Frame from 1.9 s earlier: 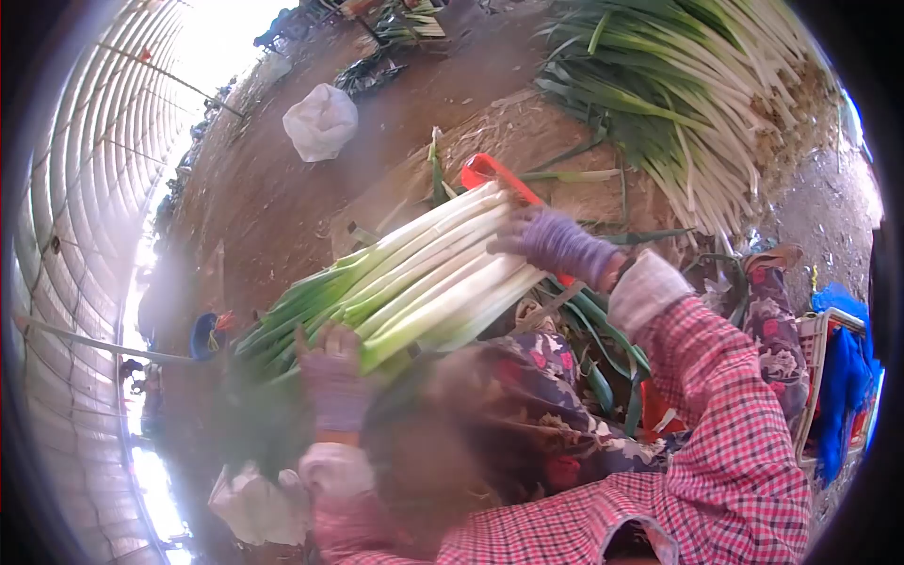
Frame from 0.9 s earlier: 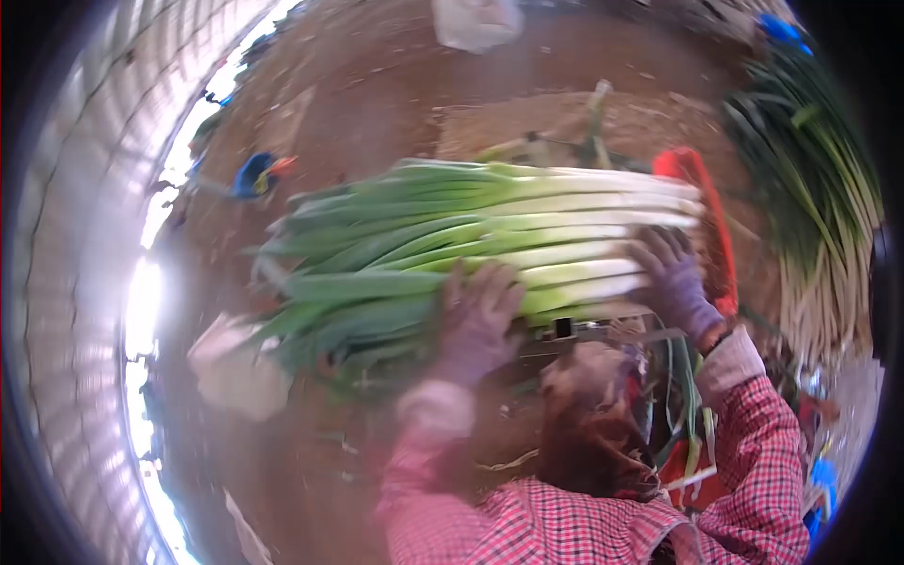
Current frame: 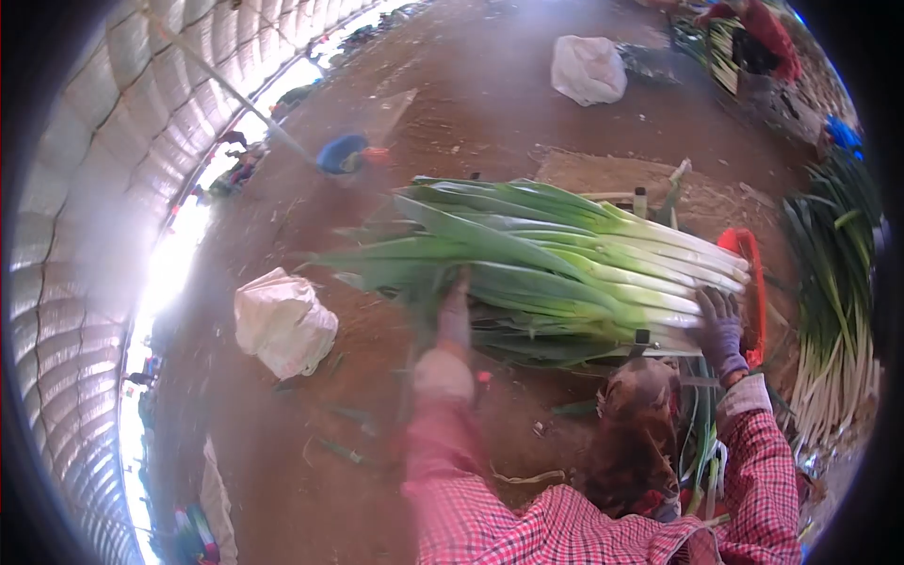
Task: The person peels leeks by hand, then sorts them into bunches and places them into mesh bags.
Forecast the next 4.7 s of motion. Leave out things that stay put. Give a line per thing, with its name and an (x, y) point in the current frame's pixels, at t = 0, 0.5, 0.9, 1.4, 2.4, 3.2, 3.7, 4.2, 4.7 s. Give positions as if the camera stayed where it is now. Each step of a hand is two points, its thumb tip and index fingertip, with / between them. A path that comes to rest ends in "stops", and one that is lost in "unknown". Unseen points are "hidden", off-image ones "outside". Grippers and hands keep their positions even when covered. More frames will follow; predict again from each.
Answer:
thick leek with long leaves: hidden hidden hidden hidden hidden (810, 340) (796, 344) (818, 367) (799, 368)
thin leek: hidden hidden hidden hidden (803, 347) (775, 355) stops
left hand: (461, 271)/(466, 273) (424, 301)/(402, 277) (595, 315)/(606, 292) (710, 334)/(717, 311) (784, 413)/(791, 404) (774, 428)/(781, 419) (771, 431)/(779, 422) (776, 445)/(798, 430) (760, 442)/(772, 441)
right hand: (691, 331)/(700, 292) (696, 332)/(706, 293) (695, 330)/(708, 296) (781, 406)/(785, 389) (783, 401)/(780, 405) (789, 408)/(791, 407) (759, 413)/(753, 419) (780, 441)/(775, 444) (742, 495)/(738, 485)

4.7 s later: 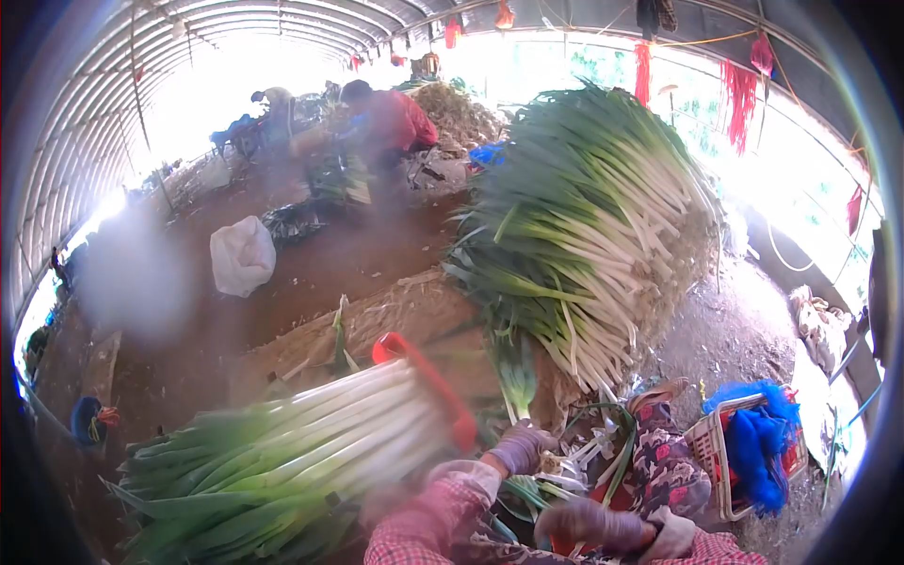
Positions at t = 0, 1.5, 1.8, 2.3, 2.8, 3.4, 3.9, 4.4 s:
thick leek with long leaves: (518, 388) (531, 334) (538, 343) (627, 404) (590, 306) (302, 479) (302, 475) (285, 480)
left hand: (542, 465)/(554, 451) (546, 347)/(545, 325) (558, 354)/(551, 334) (632, 445)/(637, 390) (542, 342)/(595, 291) (306, 515)/(293, 474) (327, 496)/(311, 483) (321, 511)/(319, 498)
right hand: (552, 526)/(540, 524) (543, 405)/(539, 399) (545, 413)/(551, 403) (676, 335)/(679, 315) (738, 318)/(752, 272) (431, 416)/(418, 408) (405, 462)/(383, 423) (409, 468)/(385, 422)

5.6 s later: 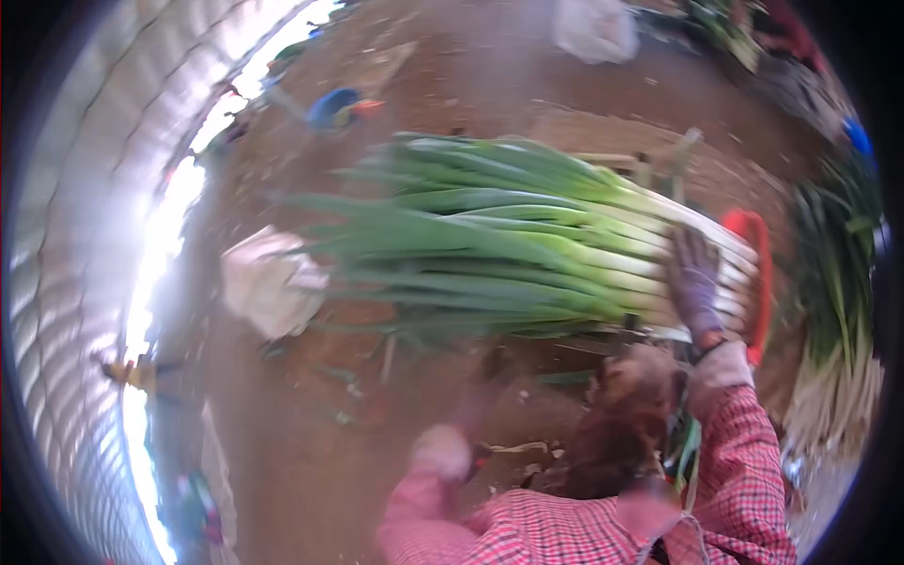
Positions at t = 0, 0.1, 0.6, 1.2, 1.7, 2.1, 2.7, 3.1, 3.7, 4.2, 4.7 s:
peeled leek with short leaves: hidden hidden hidden hidden (716, 207) (716, 207) (671, 200) (688, 197) (680, 188) (667, 188) (664, 193)
left hand: (504, 372)/(507, 354) (488, 358)/(490, 342) (486, 354)/(472, 336) (429, 228)/(416, 235) (436, 301)/(443, 293) (683, 219)/(691, 213) (656, 211)/(665, 208) (654, 221)/(662, 210) (656, 225)/(663, 219) (654, 227)/(657, 221) (686, 217)/(688, 211)
right hand: (668, 260)/(675, 229) (668, 261)/(675, 231) (673, 261)/(679, 231) (671, 262)/(678, 233) (675, 265)/(684, 236) (674, 265)/(681, 239) (701, 257)/(709, 237) (723, 259)/(727, 239) (718, 244)/(720, 240) (705, 227)/(711, 209) (708, 229)/(709, 214)

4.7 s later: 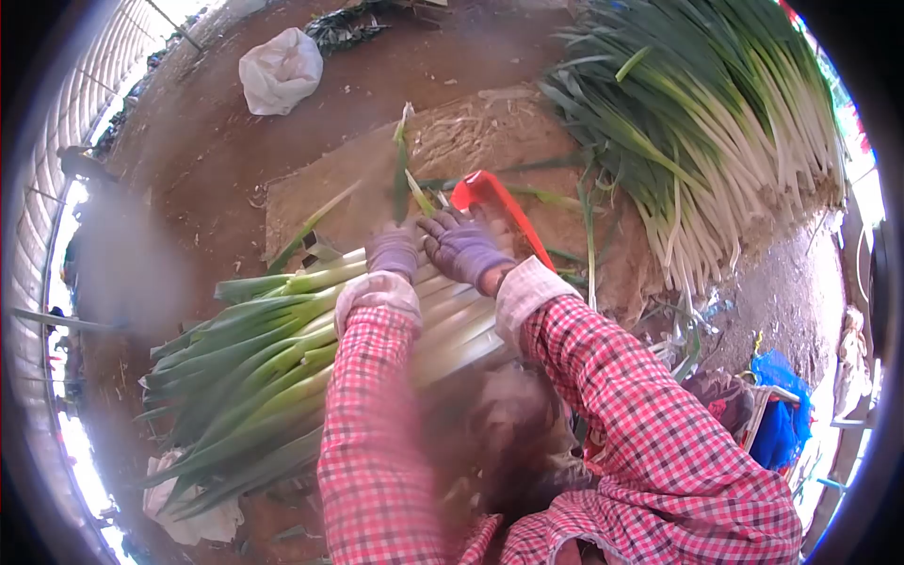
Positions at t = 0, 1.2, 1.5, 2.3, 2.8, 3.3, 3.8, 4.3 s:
thin leek: (589, 240) (589, 240) (611, 253) (676, 230) (676, 230) hidden hidden hidden
long white-stemmed leek: hidden hidden hidden (671, 220) (675, 204) (643, 242) (672, 370) (370, 284)
left hand: (407, 236)/(407, 226) (397, 231)/(392, 222) (679, 278)/(674, 229) (644, 301)/(648, 282) (635, 304)/(638, 291) (655, 322)/(667, 303) (648, 352)/(665, 334) (243, 250)/(235, 170)
right hand: (429, 240)/(424, 220) (559, 256)/(555, 225) (609, 304)/(612, 298) (650, 235)/(655, 219) (679, 271)/(680, 270) (640, 321)/(643, 319) (722, 491)/(713, 469) (688, 398)/(687, 355)

